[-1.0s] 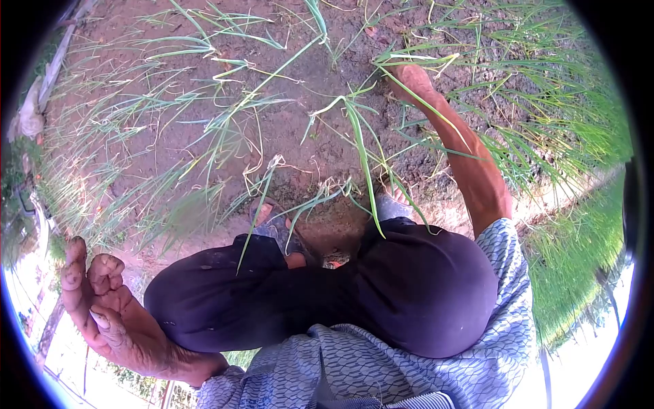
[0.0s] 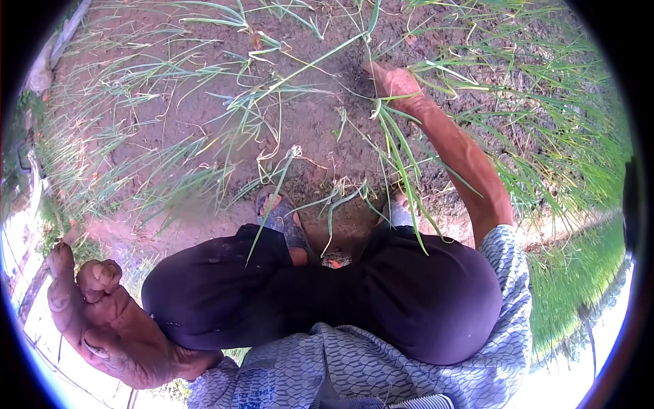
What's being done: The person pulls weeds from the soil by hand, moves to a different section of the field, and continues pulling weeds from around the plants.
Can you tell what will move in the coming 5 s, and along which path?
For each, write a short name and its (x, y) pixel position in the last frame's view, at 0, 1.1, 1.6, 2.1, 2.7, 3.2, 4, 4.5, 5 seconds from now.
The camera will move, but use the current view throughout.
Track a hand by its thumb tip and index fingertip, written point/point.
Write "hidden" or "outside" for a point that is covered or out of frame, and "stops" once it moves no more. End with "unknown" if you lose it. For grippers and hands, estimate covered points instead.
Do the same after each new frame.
small green weed sprig: hidden hidden hidden hidden hidden hidden (248, 51) (256, 66) (254, 79)
left hand: (72, 325)/(54, 261) (55, 276)/(50, 244) (51, 280)/(46, 261) (225, 257)/(227, 256) (221, 218)/(218, 220) (219, 213)/(217, 212) (221, 212)/(213, 218) (223, 213)/(218, 214) (220, 212)/(213, 216)
right hand: (375, 81)/(369, 67) (350, 104)/(355, 103) (334, 134)/(331, 126) (280, 98)/(271, 89) (269, 79)/(269, 73) (258, 73)/(259, 66) (249, 50)/(252, 44) (262, 75)/(258, 63) (256, 80)/(250, 77)

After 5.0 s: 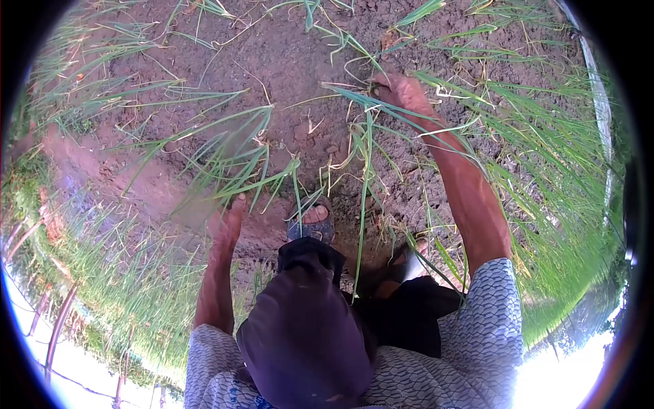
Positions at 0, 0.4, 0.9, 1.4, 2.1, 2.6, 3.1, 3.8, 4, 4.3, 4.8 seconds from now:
small green weed sprig: (376, 86) (377, 69) (371, 63) outside (241, 8) (251, 3) hidden hidden hidden hidden hidden
left hand: (243, 198)/(229, 198) (243, 197)/(231, 193) (244, 195)/(233, 195) (190, 186)/(183, 193) (190, 180)/(176, 196) (189, 184)/(177, 192) (193, 185)/(178, 195) (193, 184)/(180, 196) (192, 183)/(178, 196) stops
right hand: (376, 87)/(371, 79) (377, 78)/(374, 70) (367, 77)/(369, 70) (228, 21)/(231, 24) (244, 12)/(244, 5) (249, 5)/(258, 2) outside (190, 71)/(188, 67) (192, 107)/(186, 106) (188, 112)/(187, 112) (174, 127)/(172, 127)

